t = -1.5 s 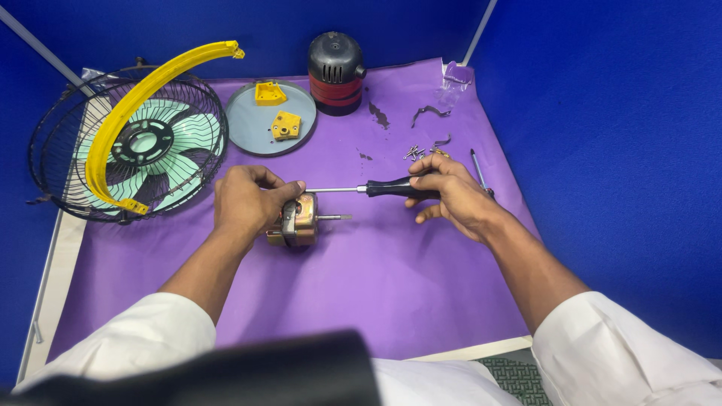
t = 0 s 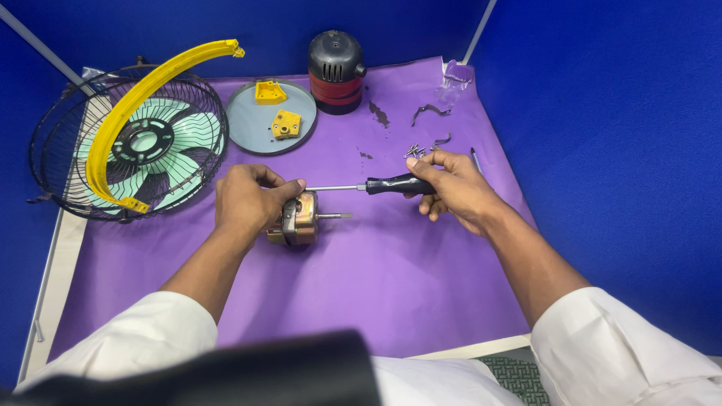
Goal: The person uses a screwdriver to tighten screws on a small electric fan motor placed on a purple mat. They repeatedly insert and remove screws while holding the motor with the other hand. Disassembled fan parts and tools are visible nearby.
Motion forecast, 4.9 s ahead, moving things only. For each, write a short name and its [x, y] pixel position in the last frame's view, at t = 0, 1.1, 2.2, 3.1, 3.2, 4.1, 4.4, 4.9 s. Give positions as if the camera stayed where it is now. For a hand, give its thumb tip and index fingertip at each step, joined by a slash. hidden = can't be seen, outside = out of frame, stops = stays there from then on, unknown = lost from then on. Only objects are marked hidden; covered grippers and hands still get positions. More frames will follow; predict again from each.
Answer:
brass-colored fan motor: [293, 220] [294, 219] [301, 212] stops
black-handled screwdriver: [377, 186] [375, 192] [378, 212] [380, 218] [379, 220] [385, 208] stops
left hand: [302, 186]/[282, 194] [302, 186]/[282, 194] [321, 209]/[291, 190] [334, 201]/[294, 187] [334, 201]/[293, 188] [331, 207]/[294, 188] stops
right hand: [412, 165]/[411, 175] [407, 176]/[410, 205] [407, 233]/[407, 215] [408, 242]/[411, 224] [408, 245]/[409, 228] [415, 224]/[406, 204] [418, 215]/[404, 213] [417, 204]/[404, 214]

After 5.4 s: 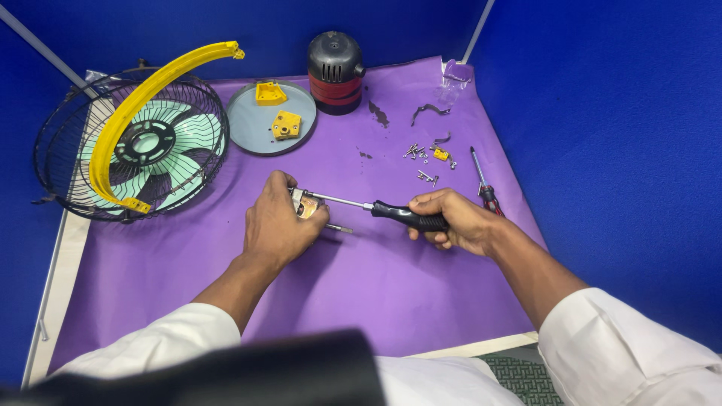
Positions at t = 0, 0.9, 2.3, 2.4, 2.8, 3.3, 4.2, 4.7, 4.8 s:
brass-colored fan motor: [302, 210] [294, 191] [287, 211] stops
black-handled screwdriver: [380, 210] [396, 209] [386, 213] [386, 215] [384, 214] [390, 216] stops
small curved dark clip: [443, 139] [443, 139] [443, 139] [443, 139] [443, 139] [443, 139] [444, 140] [426, 147] [426, 147]
left hand: [323, 211]/[289, 187] [313, 197]/[274, 173] [318, 221]/[261, 190] stops
right hand: [413, 201]/[408, 219] [415, 215]/[415, 221] [407, 239]/[412, 218] [407, 237]/[412, 217] [404, 236]/[412, 216] [434, 182]/[434, 171] [462, 170]/[448, 149] [450, 171]/[438, 151] [454, 177]/[444, 157]

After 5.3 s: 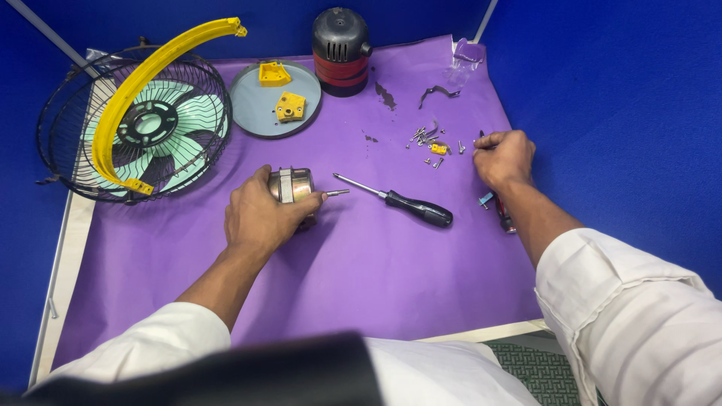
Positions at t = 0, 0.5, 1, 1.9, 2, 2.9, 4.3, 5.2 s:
brass-colored fan motor: [290, 189] [291, 190] [291, 190] [292, 192] [292, 193] [290, 200] [286, 196] [289, 204]
long silver screw: [460, 147] [460, 147] [460, 149] [450, 151] [440, 157] [334, 166] [324, 192] [448, 170]
left hand: [321, 202]/[264, 168] [322, 201]/[265, 168] [322, 202]/[265, 168] [323, 201]/[265, 169] [323, 200]/[264, 170] [308, 198]/[296, 178] [313, 213]/[308, 207] [295, 196]/[290, 194]
right hand: [478, 153]/[477, 144] [478, 148]/[473, 144] [470, 156]/[468, 151] [452, 158]/[456, 152] [442, 161]/[445, 154] [339, 170]/[340, 165] [336, 192]/[336, 185] [454, 178]/[458, 173]

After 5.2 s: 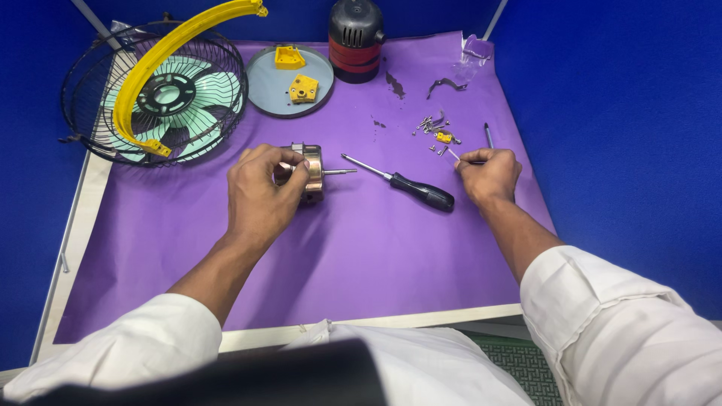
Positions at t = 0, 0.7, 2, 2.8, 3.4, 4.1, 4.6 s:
long silver screw: hidden [456, 142] [386, 128] [308, 148] [302, 148] stops
left hand: [306, 167]/[300, 165] [281, 158]/[275, 155] [276, 147]/[271, 148] [281, 149]/[276, 155] [280, 149]/[278, 152] [282, 150]/[280, 154] [304, 153]/[285, 154]
right hand: [459, 165]/[463, 161] [462, 150]/[459, 138] [393, 130]/[396, 121] [316, 146]/[325, 132] [309, 146]/[316, 137] [309, 149]/[314, 140] [310, 150]/[317, 143]

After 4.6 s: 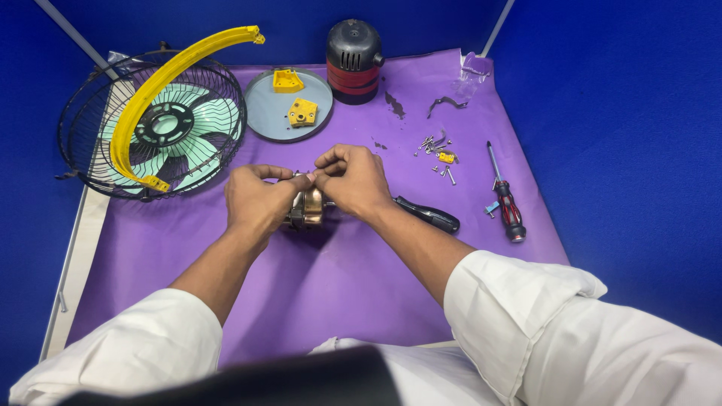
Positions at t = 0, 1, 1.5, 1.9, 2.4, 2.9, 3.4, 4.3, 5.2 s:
black-handled screwdriver: [403, 204] [403, 204] [403, 204] [403, 204] [403, 204] [402, 202] [393, 198] [386, 192] [386, 188]
right hand: [314, 176]/[320, 168] [330, 192]/[318, 171] [333, 189]/[321, 167] [336, 192]/[325, 173] [403, 203]/[399, 182] [416, 221]/[421, 203] [408, 219]/[414, 203] [406, 209]/[403, 193] [423, 176]/[416, 181]

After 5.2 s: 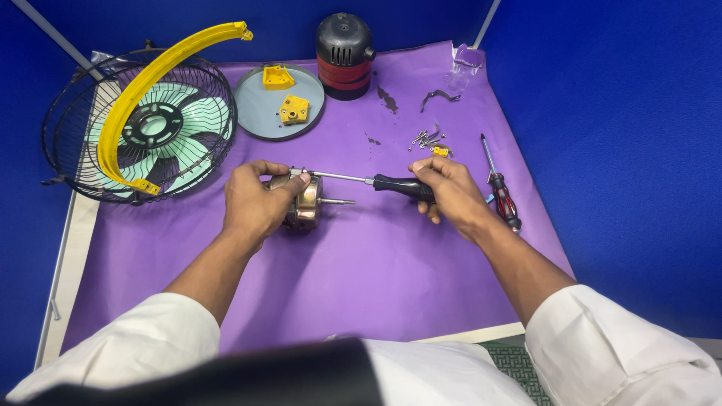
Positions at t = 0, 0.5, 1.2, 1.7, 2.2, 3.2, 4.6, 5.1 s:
right hand: [417, 170]/[410, 175] [418, 175]/[417, 170] [420, 173]/[417, 181] [419, 173]/[418, 177] [415, 174]/[416, 189] [413, 176]/[412, 176] [415, 193]/[415, 178] [415, 170]/[413, 184]

